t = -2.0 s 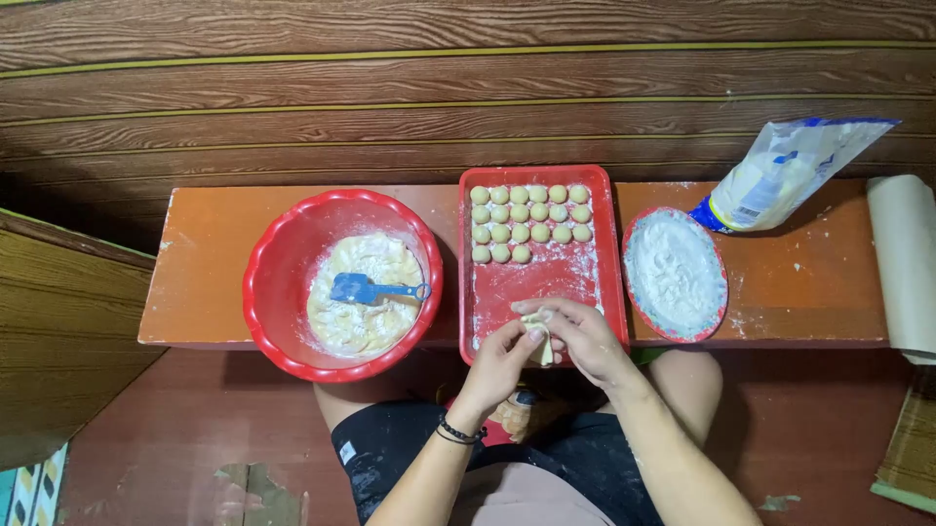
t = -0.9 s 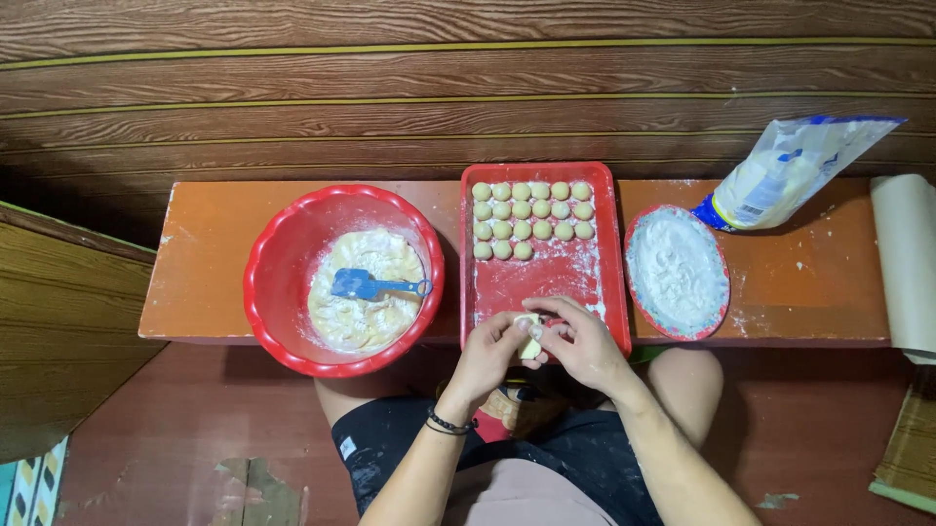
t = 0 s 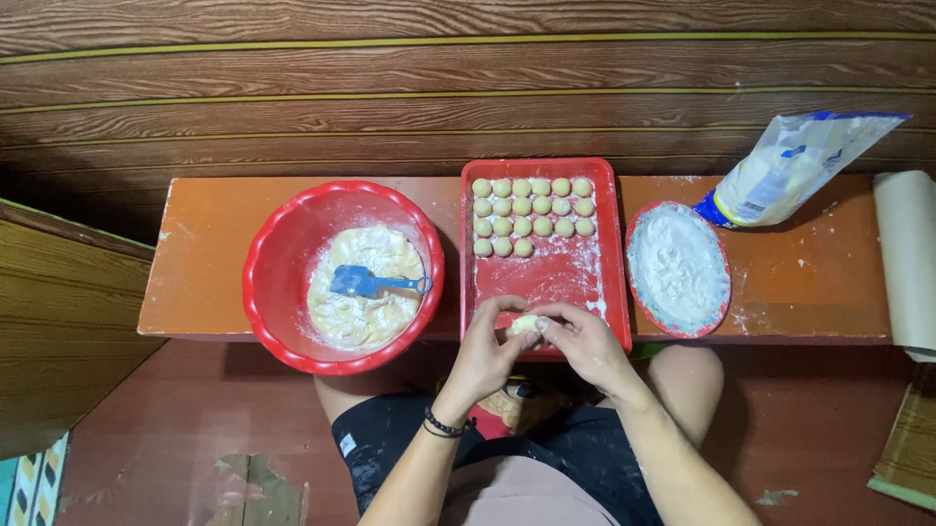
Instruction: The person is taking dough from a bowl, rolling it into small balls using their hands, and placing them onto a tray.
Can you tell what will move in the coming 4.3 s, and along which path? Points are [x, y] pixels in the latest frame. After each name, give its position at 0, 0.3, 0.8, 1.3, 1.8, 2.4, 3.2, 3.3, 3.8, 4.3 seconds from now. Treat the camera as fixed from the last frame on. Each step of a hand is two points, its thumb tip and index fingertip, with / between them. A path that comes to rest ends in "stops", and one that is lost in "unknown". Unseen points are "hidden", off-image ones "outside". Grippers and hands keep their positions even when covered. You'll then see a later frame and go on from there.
left hand: [538, 338]/[531, 306] [523, 318]/[523, 307] [532, 331]/[519, 306] [522, 320]/[514, 305] [525, 329]/[514, 294] [513, 315]/[508, 305] [516, 318]/[519, 317] [517, 320]/[521, 315] [528, 328]/[529, 318] [517, 320]/[517, 304]
right hand: [538, 325]/[529, 311] [533, 328]/[526, 308] [543, 326]/[538, 304] [545, 319]/[541, 301] [548, 315]/[547, 297] [543, 322]/[545, 299] [540, 331]/[537, 317] stops

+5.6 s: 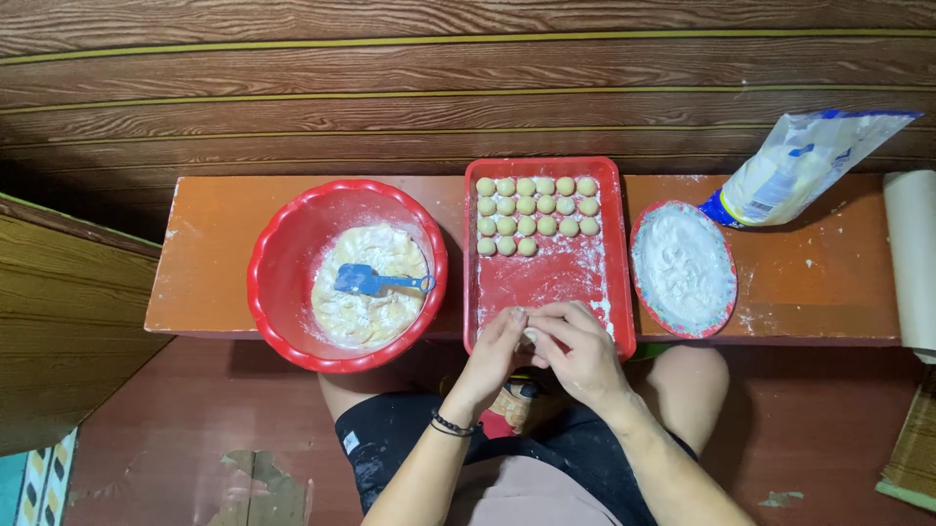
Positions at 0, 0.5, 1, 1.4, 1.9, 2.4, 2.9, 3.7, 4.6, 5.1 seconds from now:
left hand: [520, 308]/[540, 315] [512, 312]/[523, 314] [516, 307]/[520, 271] [534, 299]/[536, 271] [516, 321]/[564, 299] [521, 292]/[543, 263] [542, 330]/[551, 277] [458, 280]/[511, 248] [487, 278]/[543, 255] [474, 295]/[526, 264]
right hand: [533, 331]/[523, 322] [559, 321]/[542, 314] [566, 324]/[552, 313] [541, 301]/[541, 267] [506, 326]/[506, 253] [585, 270]/[569, 211] [504, 354]/[505, 270] [478, 384]/[472, 302] [487, 372]/[479, 287] [508, 335]/[512, 269]

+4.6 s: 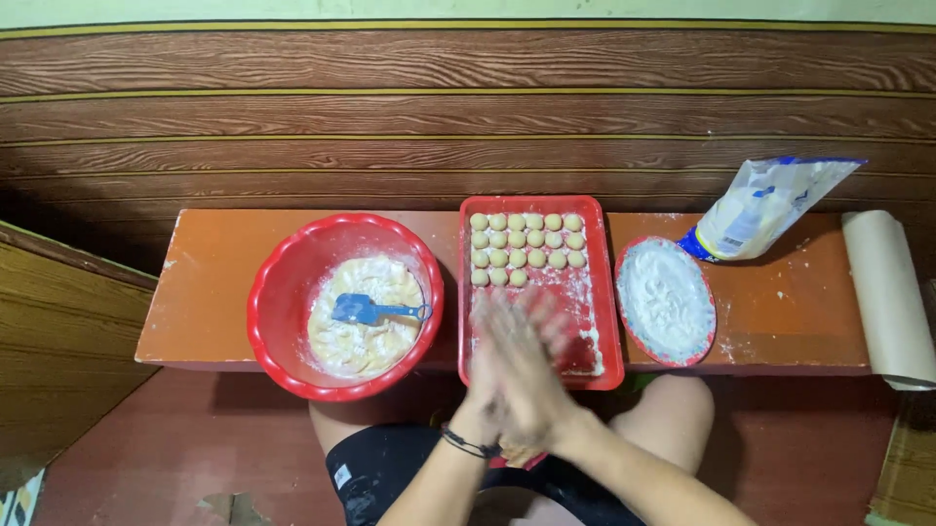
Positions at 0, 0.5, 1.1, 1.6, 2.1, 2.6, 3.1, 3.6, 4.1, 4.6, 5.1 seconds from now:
left hand: [480, 307]/[532, 286] [468, 323]/[516, 294] [456, 307]/[510, 278] [523, 339]/[550, 313] [482, 314]/[533, 287] [477, 320]/[527, 294] [468, 307]/[538, 293] [470, 312]/[522, 292] [459, 317]/[523, 285] [492, 318]/[538, 309] [517, 328]/[549, 316]
right hand: [482, 394]/[474, 314] [501, 361]/[504, 298] [476, 388]/[470, 325] [524, 338]/[522, 271] [485, 420]/[479, 334] [507, 350]/[513, 290] [470, 400]/[467, 315] [498, 377]/[490, 314] [477, 410]/[459, 330] [504, 356]/[504, 295] [527, 380]/[525, 334]

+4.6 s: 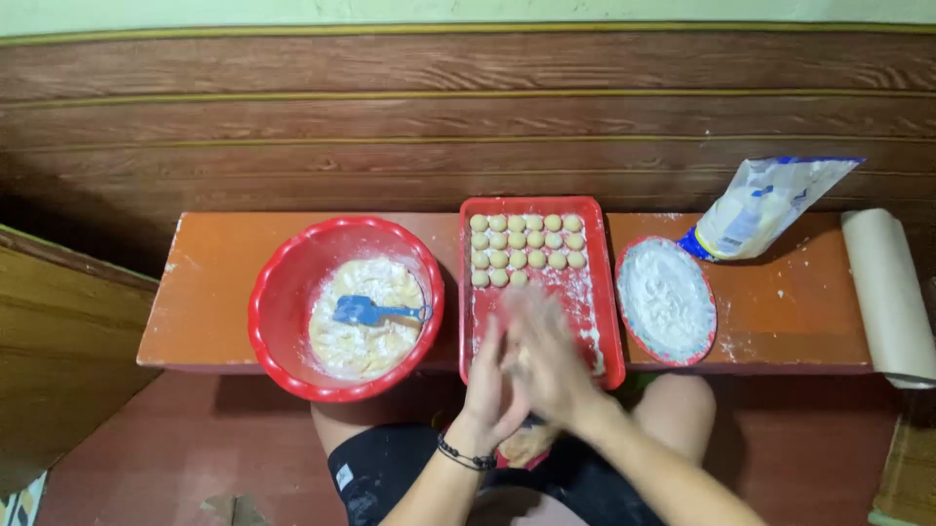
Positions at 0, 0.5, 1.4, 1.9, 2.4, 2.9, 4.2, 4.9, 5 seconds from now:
small dough ball: hidden [526, 357] [525, 364] [519, 361] [517, 360] [518, 361] [543, 279] stops
left hand: [493, 320]/[539, 311] [518, 331]/[550, 319] [509, 319]/[545, 317] [502, 319]/[537, 321] [493, 314]/[540, 316] [500, 322]/[536, 322] [515, 354]/[518, 363] [523, 359]/[519, 365] [527, 365]/[519, 370]
right hand: [504, 359]/[504, 298] [527, 383]/[525, 337] [513, 377]/[520, 348] [515, 371]/[511, 343] [517, 373]/[512, 349] [513, 376]/[509, 348] [537, 291]/[543, 272] stops

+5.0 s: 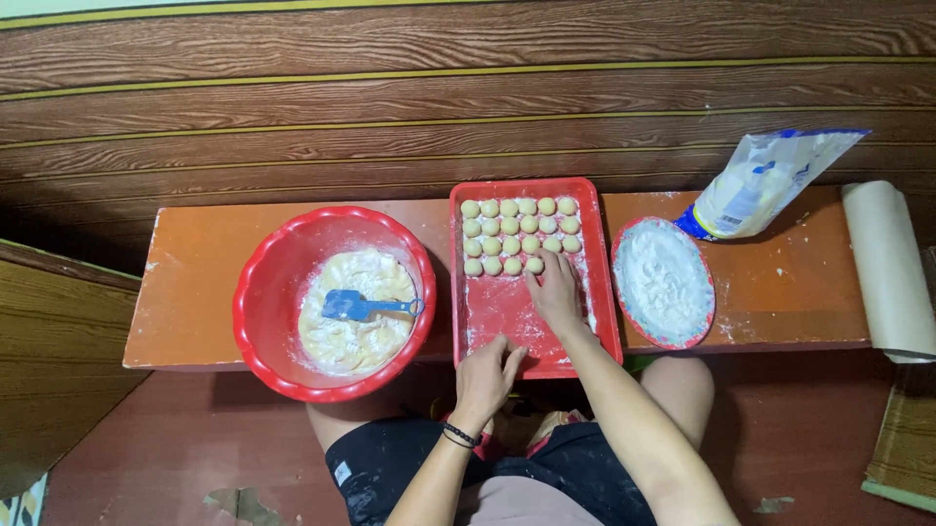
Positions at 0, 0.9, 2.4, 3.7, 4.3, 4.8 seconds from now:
left hand: [522, 353]/[513, 358] [523, 349]/[514, 355] [531, 295]/[505, 271] [512, 297]/[523, 313] [522, 322]/[527, 306] [517, 327]/[528, 307]
right hand: [525, 273]/[535, 252] [531, 277]/[542, 244] [557, 296]/[550, 252] [517, 370]/[517, 343] [519, 372]/[520, 353] [521, 379]/[518, 358]

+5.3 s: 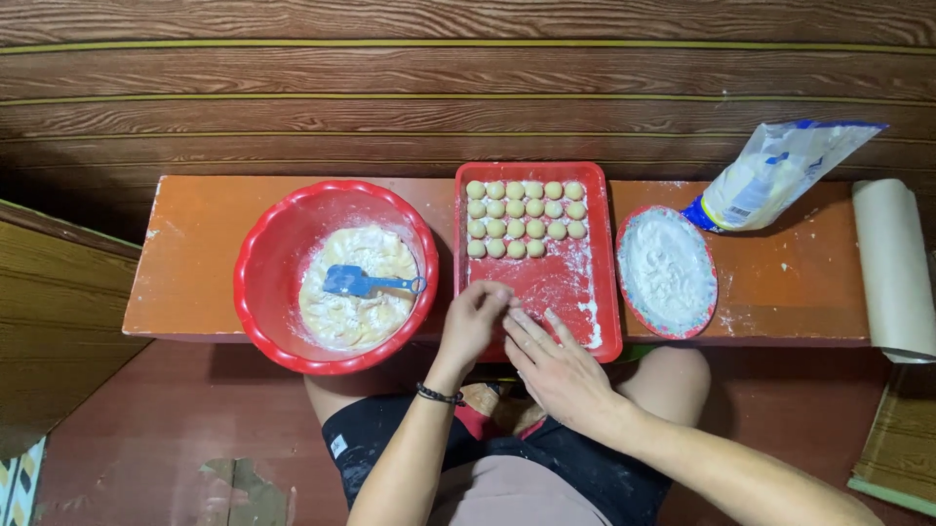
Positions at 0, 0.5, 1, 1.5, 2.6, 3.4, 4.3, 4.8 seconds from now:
blue spatula: [360, 282] [360, 282] [349, 260] [371, 200] [374, 197] [379, 245] [364, 268] [352, 289]
left hand: [501, 296]/[508, 295] [349, 289]/[351, 281] [298, 293]/[293, 284] [361, 262]/[354, 238] [383, 245]/[378, 235] [365, 249]/[366, 238] [345, 253]/[342, 242] [315, 253]/[316, 239]
right hand: [524, 372]/[510, 337] [444, 310]/[429, 295] [402, 275]/[392, 259] [396, 253]/[395, 247] [402, 251]/[401, 239] [403, 274]/[395, 257] [393, 287]/[376, 280] [394, 292]/[382, 279]

